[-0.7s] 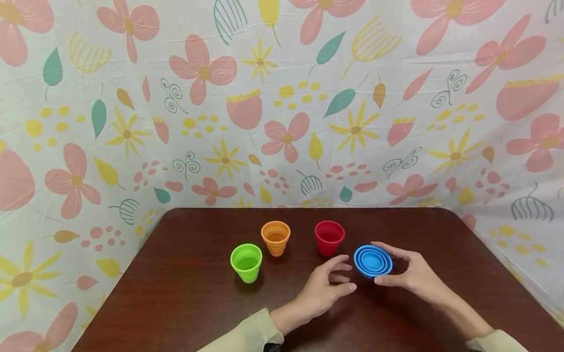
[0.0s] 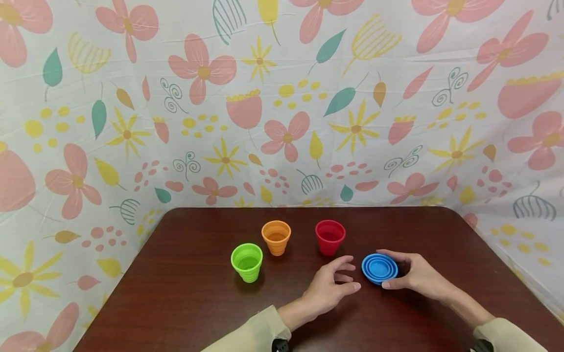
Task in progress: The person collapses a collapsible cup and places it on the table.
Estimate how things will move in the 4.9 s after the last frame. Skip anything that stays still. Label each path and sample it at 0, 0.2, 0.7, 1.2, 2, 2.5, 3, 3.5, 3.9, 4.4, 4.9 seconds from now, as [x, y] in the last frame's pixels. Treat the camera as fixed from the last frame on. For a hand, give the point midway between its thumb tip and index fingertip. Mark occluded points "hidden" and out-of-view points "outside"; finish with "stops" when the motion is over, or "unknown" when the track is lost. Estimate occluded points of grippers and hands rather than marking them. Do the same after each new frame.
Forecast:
blue collapsible cup: [380, 268] [378, 270] [381, 269] [388, 262] stops
left hand: [367, 271] [367, 271] [367, 269] [369, 268] [375, 265] [381, 264] [381, 262] [383, 263] [382, 270] [363, 272] [338, 250]
right hand: [387, 265] [386, 266] [388, 264] [396, 259] [398, 260] [398, 261] [399, 261] [399, 257] [388, 261] [377, 266] [370, 254]

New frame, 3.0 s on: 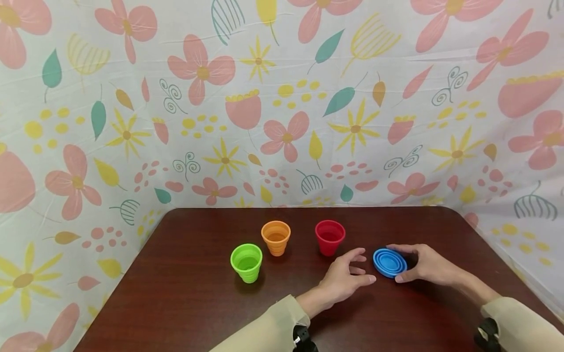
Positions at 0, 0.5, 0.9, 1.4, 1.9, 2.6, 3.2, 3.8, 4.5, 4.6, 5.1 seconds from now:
red collapsible cup: [330, 237] [330, 237] [330, 237] [330, 237] [330, 237] [330, 237] [330, 237] [333, 243] [334, 244] [333, 246] [333, 249]
left hand: [381, 263] [383, 263] [381, 270] [363, 272] [338, 250] [330, 236] [332, 233] [335, 239] [336, 241] stops
right hand: [399, 261] [399, 257] [388, 261] [377, 266] [370, 254] [356, 236] [348, 233] [350, 238] [350, 241] [350, 242] [349, 245]

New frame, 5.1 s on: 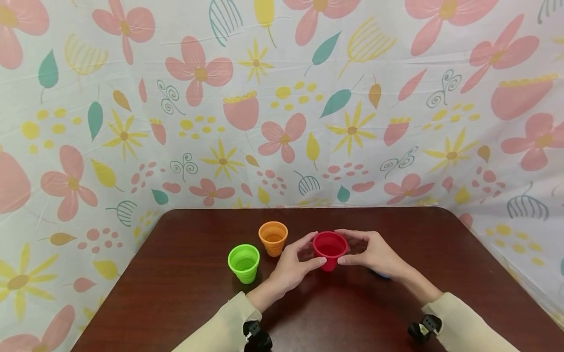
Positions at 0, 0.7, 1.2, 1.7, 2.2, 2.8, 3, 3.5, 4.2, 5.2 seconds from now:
red collapsible cup: [330, 249] [320, 258] [313, 259] [310, 261] [309, 262] [309, 266] [311, 268] [311, 269] [309, 271] [312, 265]
left hand: [332, 245] [321, 253] [314, 255] [310, 256] [310, 256] [310, 257] [311, 257] [312, 256] [310, 255] [310, 252]
right hand: [346, 246] [335, 253] [329, 254] [326, 256] [326, 255] [326, 256] [328, 256] [329, 257] [332, 258] [334, 254]

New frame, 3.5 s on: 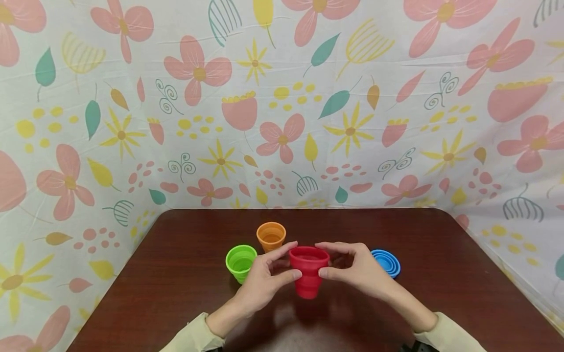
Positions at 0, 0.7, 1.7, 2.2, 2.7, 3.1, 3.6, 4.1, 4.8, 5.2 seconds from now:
red collapsible cup: [308, 270] [307, 272] [310, 266] [309, 263] [309, 265] [308, 265] [308, 272] [309, 276] [309, 279] [309, 283]

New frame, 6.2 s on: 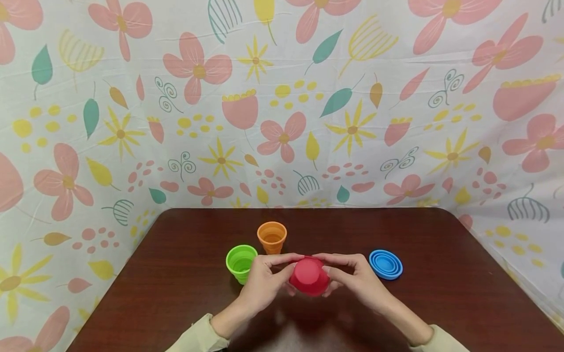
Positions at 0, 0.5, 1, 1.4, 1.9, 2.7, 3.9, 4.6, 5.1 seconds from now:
red collapsible cup: [308, 276] [313, 271] [307, 271] [310, 268] [310, 269] [309, 266] [309, 264] [306, 266] [306, 268]

